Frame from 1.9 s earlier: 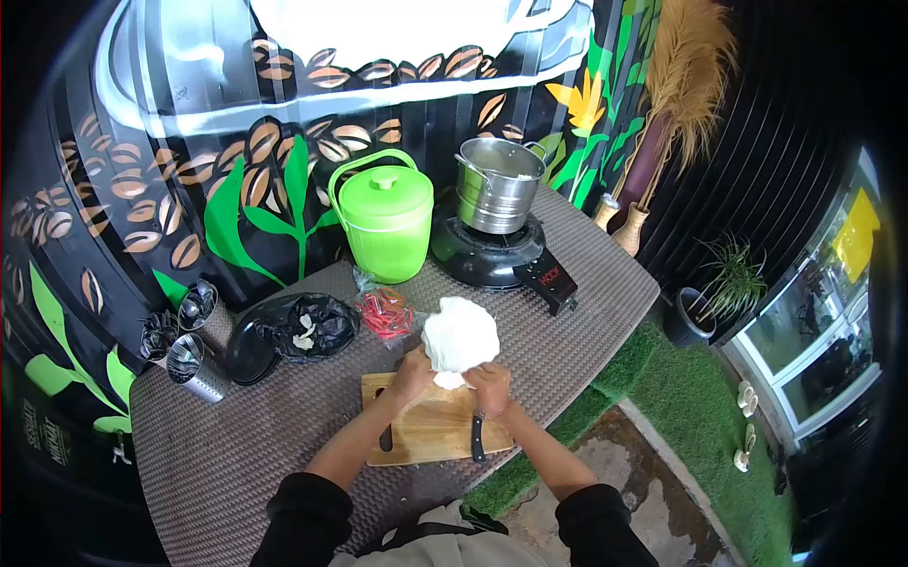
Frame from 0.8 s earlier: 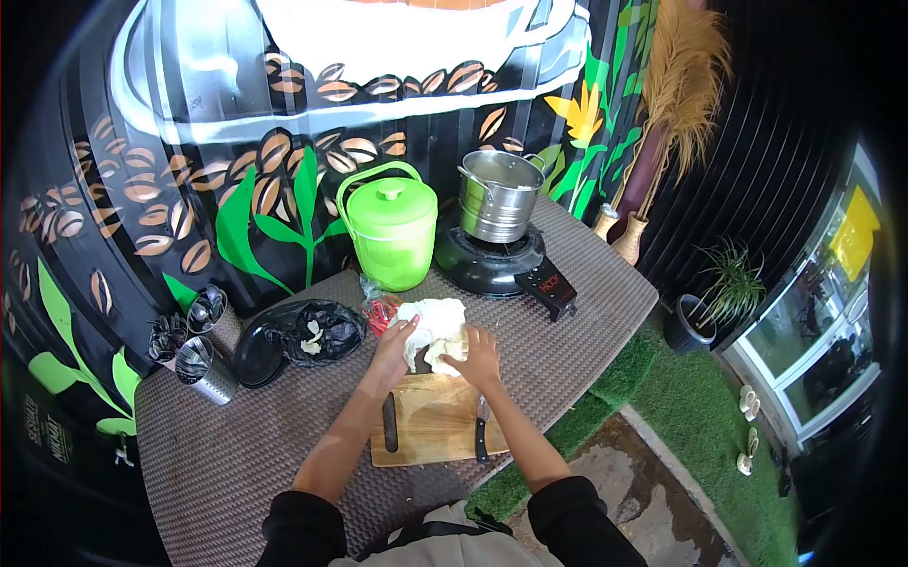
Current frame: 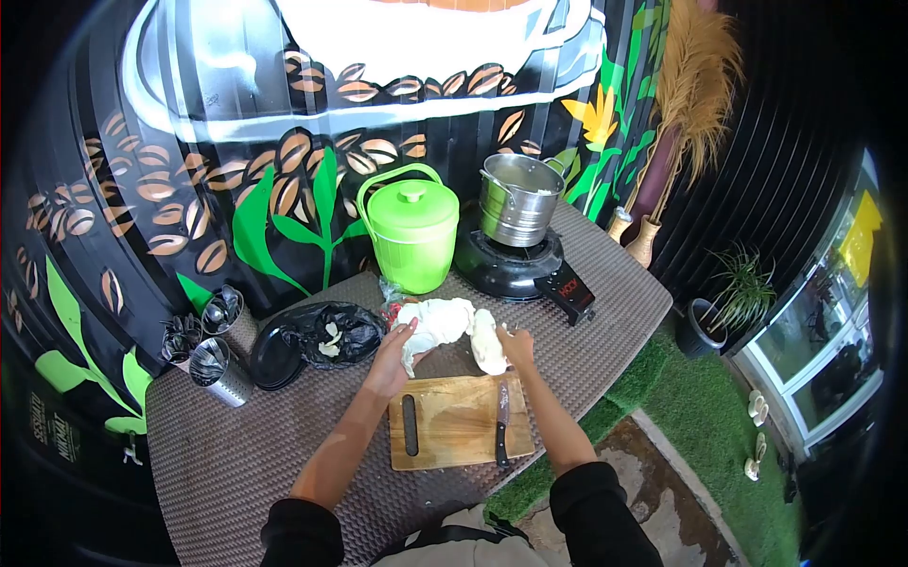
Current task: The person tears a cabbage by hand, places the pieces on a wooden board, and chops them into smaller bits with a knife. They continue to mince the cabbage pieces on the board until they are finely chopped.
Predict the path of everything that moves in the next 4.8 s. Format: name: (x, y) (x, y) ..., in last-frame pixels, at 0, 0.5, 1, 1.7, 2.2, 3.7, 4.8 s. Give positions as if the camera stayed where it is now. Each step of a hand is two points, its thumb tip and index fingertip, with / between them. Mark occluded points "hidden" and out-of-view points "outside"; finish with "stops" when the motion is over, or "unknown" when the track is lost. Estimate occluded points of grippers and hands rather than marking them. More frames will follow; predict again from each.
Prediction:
black-handled kitchen knife: (502, 422) (502, 422) (502, 422) (502, 422) (502, 422) (541, 402) (518, 422)
pale cabbage chunk: (488, 343) (434, 366) (457, 369) (452, 375) (425, 368) (417, 357) (417, 357)
large pale cabbage leaf: (434, 322) (434, 321) (456, 336) (463, 342) (450, 337) (484, 405) (469, 406)
left hand: (414, 322)/(426, 318) (415, 322)/(427, 317) (439, 330)/(449, 329) (452, 343)/(460, 345) (435, 335)/(441, 335) (466, 442)/(482, 421) (463, 415)/(470, 409)
right hand: (491, 335)/(505, 339) (451, 342)/(443, 356) (483, 345)/(474, 357) (466, 345)/(464, 351) (424, 351)/(424, 348) (499, 410)/(508, 399) (504, 422)/(510, 419)

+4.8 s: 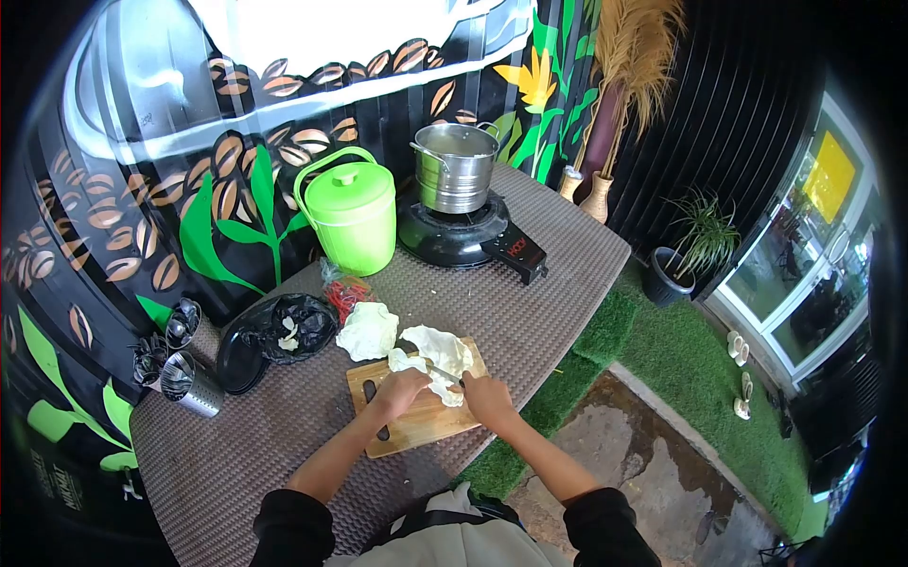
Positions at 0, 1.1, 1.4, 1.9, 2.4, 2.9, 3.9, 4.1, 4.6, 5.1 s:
black-handled kitchen knife: (454, 378) (456, 386) (428, 364) (370, 287) (398, 305) (448, 374) (424, 383) (421, 387) (432, 437) (458, 394)
large pale cabbage leaf: (428, 377) (420, 389) (420, 389) (415, 388) (419, 383) (412, 382) (419, 395) (418, 395) (394, 409) (382, 405)
broad cabbage leaf piece: (440, 347) (440, 347) (449, 334) (368, 318) (381, 330) stops
left hand: (424, 387)/(430, 380) (414, 402)/(420, 394) (420, 402)/(426, 392) (420, 402)/(425, 392) (419, 397)/(426, 383) (436, 389)/(434, 372) (424, 388)/(423, 372) (423, 389)/(423, 372) (403, 391)/(403, 378) (444, 381)/(447, 367)
right hand: (465, 389)/(472, 384) (481, 395)/(491, 389) (456, 376)/(460, 358) (404, 301)/(422, 316) (424, 323)/(428, 324) (465, 392)/(471, 389) (442, 417)/(454, 415) (443, 418)/(451, 416) (459, 431)/(469, 427) (480, 392)/(487, 388)

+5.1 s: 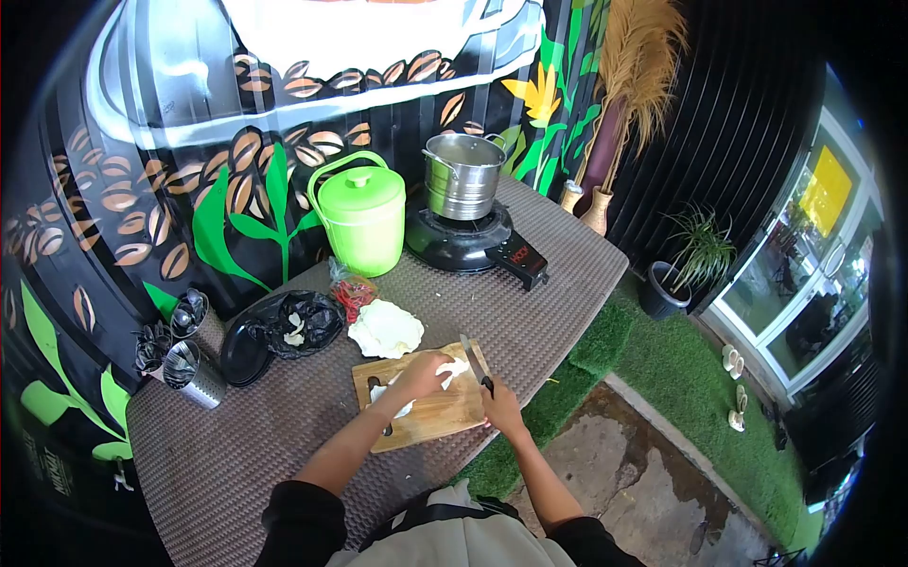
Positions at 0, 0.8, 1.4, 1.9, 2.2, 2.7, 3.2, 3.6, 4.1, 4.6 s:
black-handled kitchen knife: (477, 367) (476, 381) (473, 381) (473, 380) (472, 384) (472, 372) (468, 383) (466, 384) stops
left hand: (449, 377)/(452, 364) (450, 396)/(450, 385) (452, 380)/(458, 369) (450, 381)/(457, 370) (449, 380)/(457, 370) (448, 380)/(457, 371) (447, 387)/(456, 379) (442, 393)/(454, 381) (439, 395)/(453, 385) (439, 397)/(452, 389)
right hand: (483, 389)/(490, 386) (483, 403)/(490, 403) (475, 398)/(486, 398) (474, 396)/(486, 396) (471, 401)/(483, 400) (472, 387)/(483, 385) (473, 400)/(482, 396) (467, 401)/(479, 400) stops

